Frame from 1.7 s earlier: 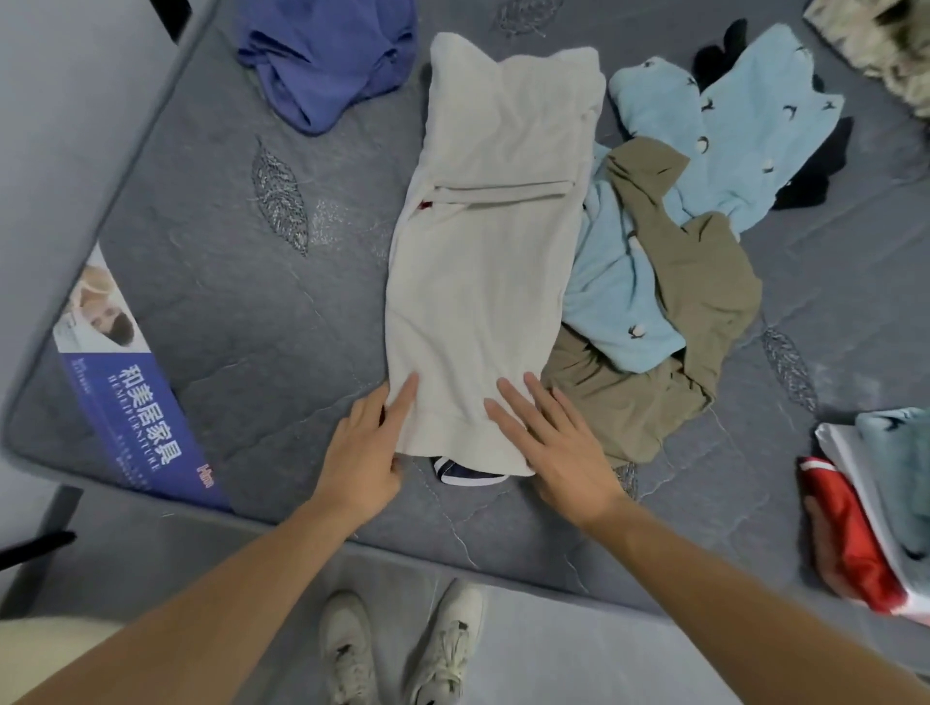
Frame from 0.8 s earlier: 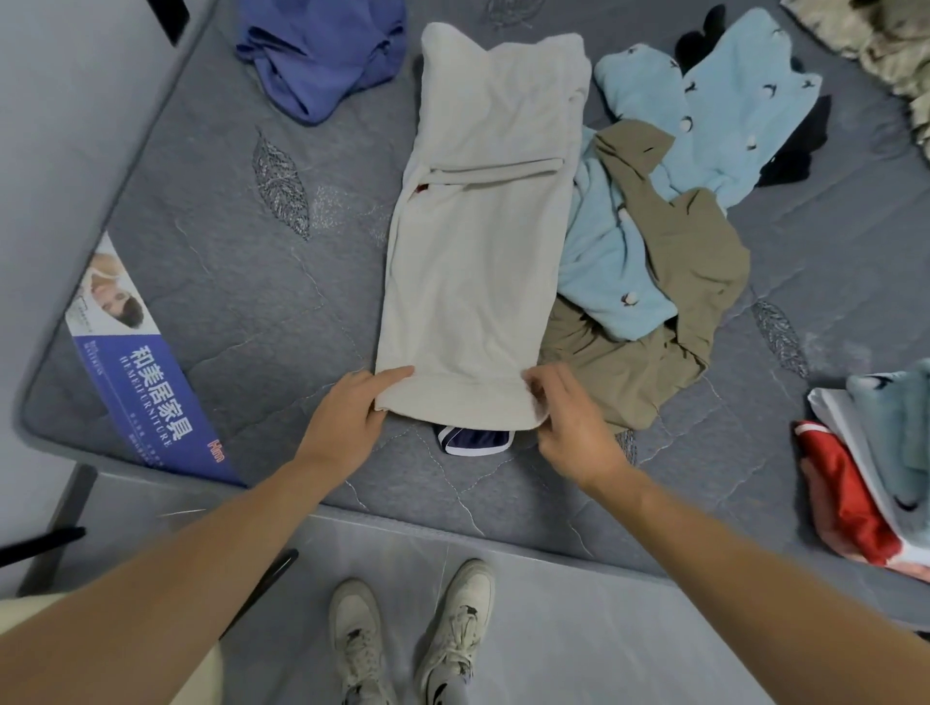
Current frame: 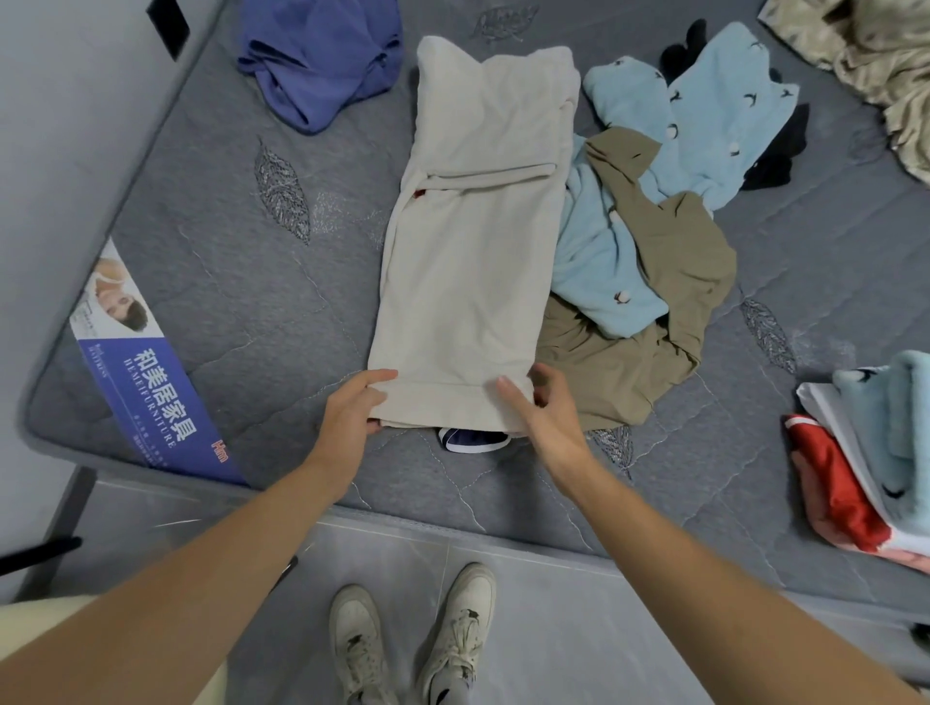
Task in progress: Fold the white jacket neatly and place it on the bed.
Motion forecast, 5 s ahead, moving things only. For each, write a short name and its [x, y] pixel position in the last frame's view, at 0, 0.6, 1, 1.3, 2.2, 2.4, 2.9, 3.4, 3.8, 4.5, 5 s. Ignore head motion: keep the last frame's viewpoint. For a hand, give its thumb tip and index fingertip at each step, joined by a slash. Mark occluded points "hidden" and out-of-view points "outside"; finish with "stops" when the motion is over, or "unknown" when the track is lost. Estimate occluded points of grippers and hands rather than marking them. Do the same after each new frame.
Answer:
white jacket: [477, 235] [474, 279] [475, 288] [478, 289] [499, 241] [496, 223] [480, 189] [476, 196] [475, 193] [480, 200] [477, 276]
left hand: [389, 392]/[401, 374] [396, 467]/[406, 451] [341, 471]/[386, 408] [365, 428]/[429, 398] [402, 372]/[421, 364] [408, 316]/[409, 332] [406, 248]/[406, 272] [396, 299]/[394, 317] [456, 361]/[464, 295] [392, 327]/[442, 273] [383, 412]/[435, 372]
right hand: [493, 383]/[522, 367] [512, 443]/[519, 437] [589, 466]/[537, 404] [555, 414]/[499, 396] [546, 371]/[530, 362] [532, 329]/[524, 319] [537, 243]/[558, 280] [544, 291]/[556, 285] [483, 332]/[482, 279] [531, 331]/[524, 280] [546, 411]/[539, 381]

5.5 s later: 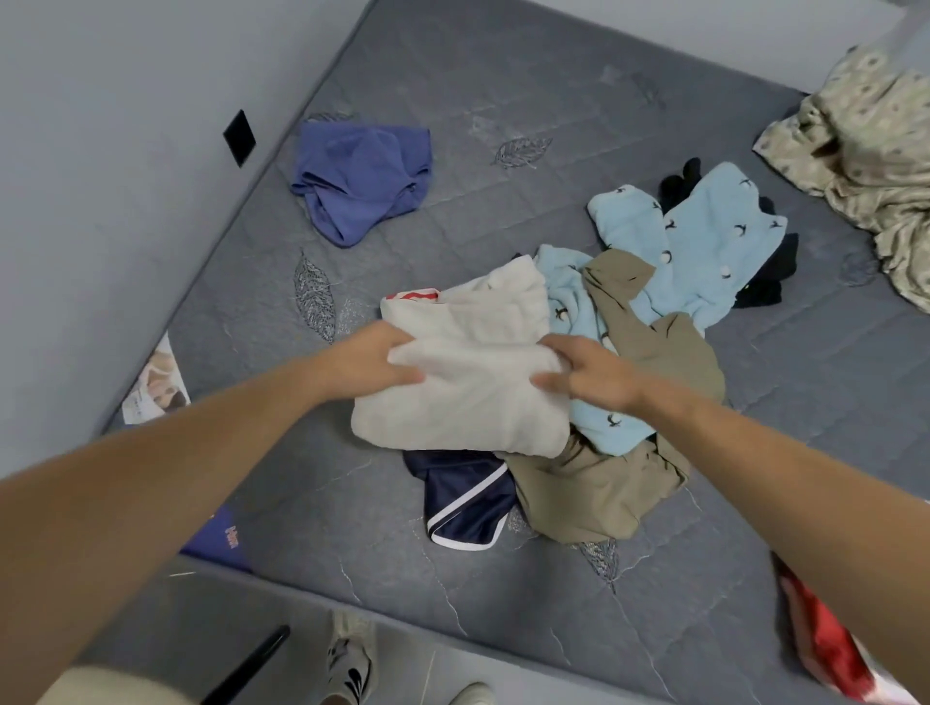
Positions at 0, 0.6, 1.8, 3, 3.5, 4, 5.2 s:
white jacket: [468, 371] [456, 330] [454, 336] outside outside outside outside
left hand: [419, 379]/[418, 377] [457, 334]/[459, 298] [417, 336]/[395, 343] outside outside outside outside
right hand: [532, 377]/[528, 358] [513, 297]/[496, 281] [481, 311]/[542, 285] outside outside outside outside

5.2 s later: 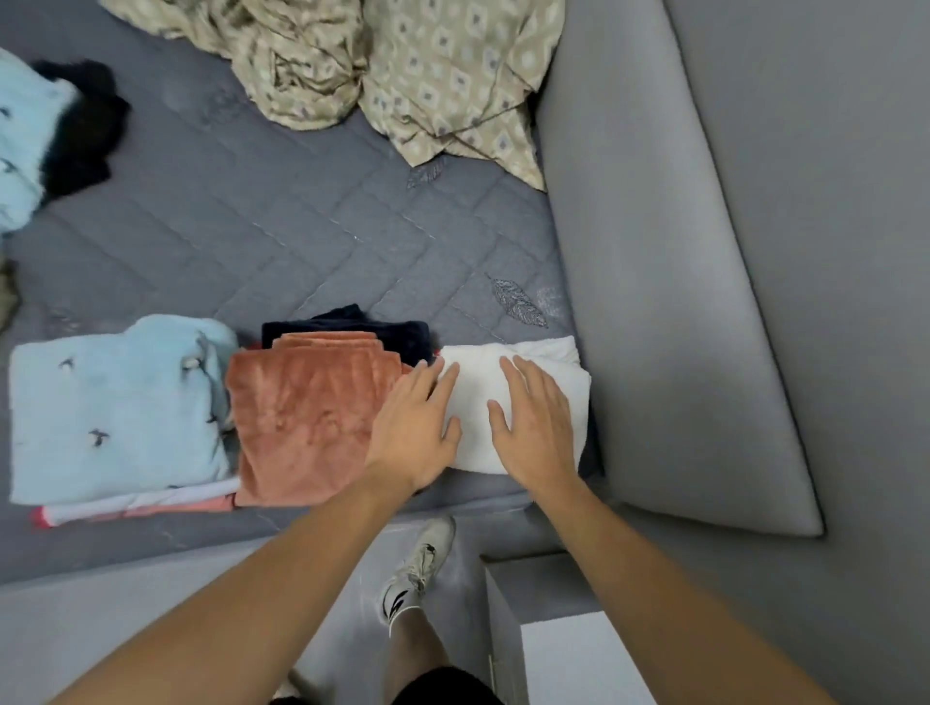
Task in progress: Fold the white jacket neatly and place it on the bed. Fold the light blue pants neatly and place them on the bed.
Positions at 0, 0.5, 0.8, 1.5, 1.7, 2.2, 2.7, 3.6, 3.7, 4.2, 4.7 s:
white jacket: [501, 404] [284, 511] [284, 511] hidden hidden hidden hidden hidden hidden hidden hidden
light blue patterned pants: [22, 138] [22, 138] [22, 138] [22, 138] [22, 138] [22, 138] [22, 138] outside outside [4, 254] outside
olive green garment: [6, 291] [6, 291] [6, 291] [6, 291] [6, 291] outside outside outside outside [46, 386] [28, 474]
left hand: [453, 414]/[450, 361] outside outside outside outside outside outside outside outside outside outside
right hand: [495, 402]/[506, 363] outside outside outside outside outside outside outside outside outside outside

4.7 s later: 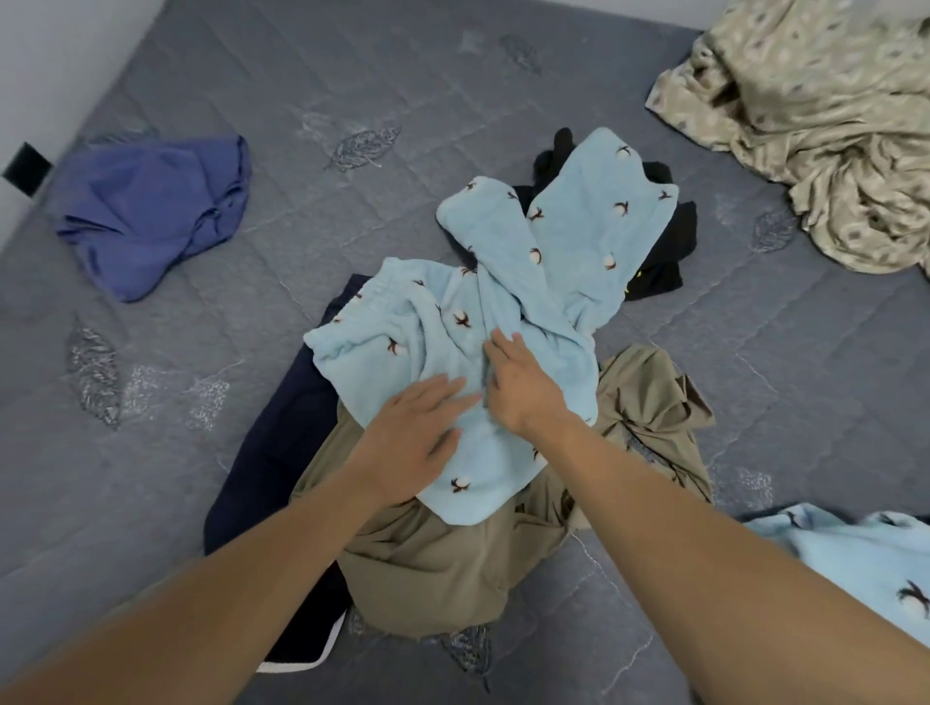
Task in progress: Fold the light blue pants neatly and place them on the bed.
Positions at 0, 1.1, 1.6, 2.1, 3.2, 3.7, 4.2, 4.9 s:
light blue patterned pants: [494, 320] [506, 352] [492, 363] [488, 359] outside hidden hidden hidden
left hand: [457, 425]/[474, 386] [427, 406]/[403, 338] [361, 456]/[327, 444] [320, 390]/[288, 357] unknown
right hand: [494, 377]/[490, 336] [490, 459]/[495, 407] [408, 404]/[400, 358] [348, 371]/[337, 361] unknown

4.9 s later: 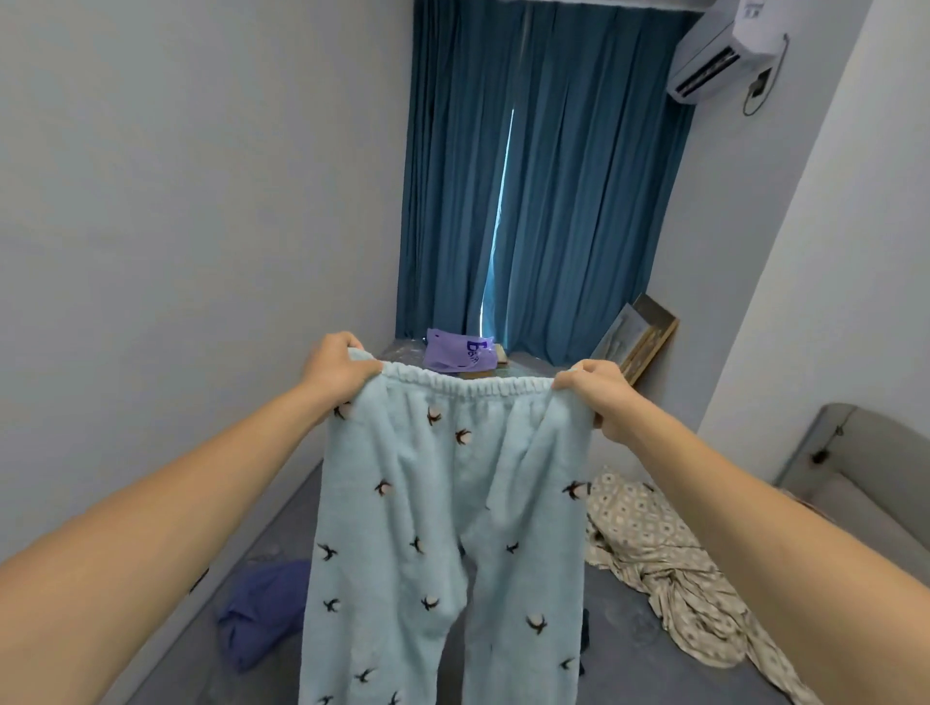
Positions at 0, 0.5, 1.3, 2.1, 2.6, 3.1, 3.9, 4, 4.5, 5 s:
light blue patterned pants: [458, 545] [429, 551] [441, 535] [441, 585] outside outside outside outside outside outside
left hand: [378, 366]/[363, 363] [454, 382]/[440, 378] [455, 380]/[454, 357] [334, 280]/[332, 262] outside [131, 353]/[129, 338] [389, 579]/[390, 570] [387, 593]/[386, 576] outside outside
right hand: [550, 387]/[566, 385] [452, 381]/[458, 381] [484, 429]/[489, 391] [499, 330]/[505, 288] [282, 300]/[314, 278] [401, 438]/[420, 437] [447, 589]/[451, 575] [449, 598]/[453, 577] outside outside

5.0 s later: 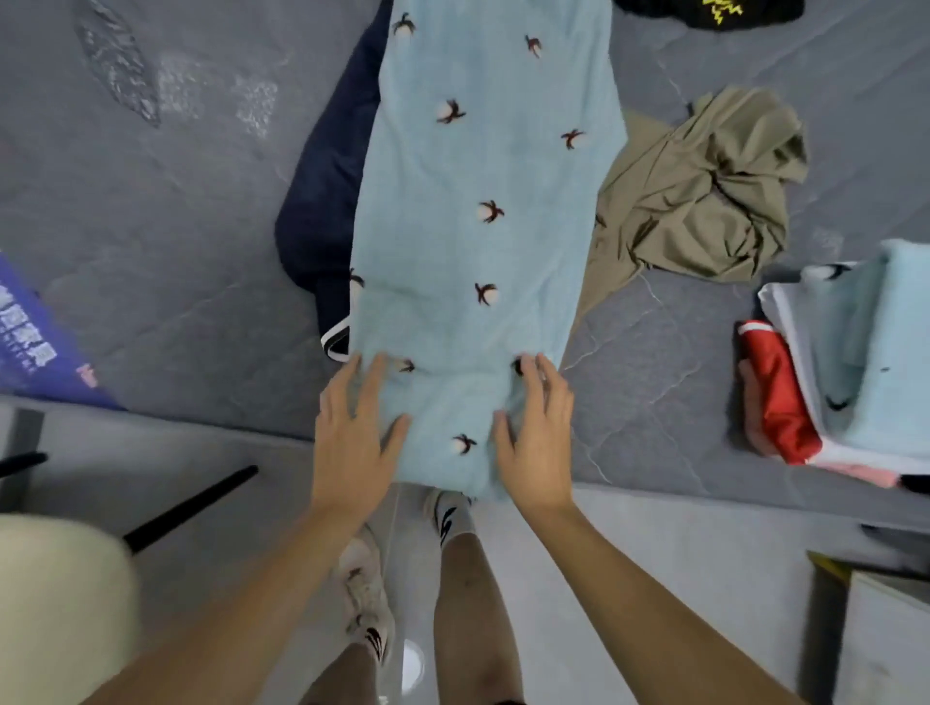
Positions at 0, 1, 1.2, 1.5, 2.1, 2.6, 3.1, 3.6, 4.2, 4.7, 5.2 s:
light blue patterned pants: [480, 182] [471, 282] [470, 290] [470, 313] [478, 401] [537, 348] [502, 153] [502, 64] [511, 28] [510, 37] [521, 112]
left hand: [404, 413]/[380, 356] [411, 481]/[376, 471] [423, 523]/[416, 502] [416, 587]/[408, 547] [378, 681]/[390, 664] [428, 653]/[405, 555] [416, 174]/[416, 136] outside [475, 68]/[463, 4] [409, 212]/[457, 129] [393, 323]/[459, 250]
right hand: [503, 409]/[529, 357] [493, 492]/[506, 485] [493, 518]/[506, 489] [485, 588]/[510, 536] [533, 687]/[539, 622] [597, 627]/[580, 532] [596, 189]/[590, 183] outside [525, 80]/[537, 26] [558, 217]/[547, 137] [626, 298]/[573, 242]

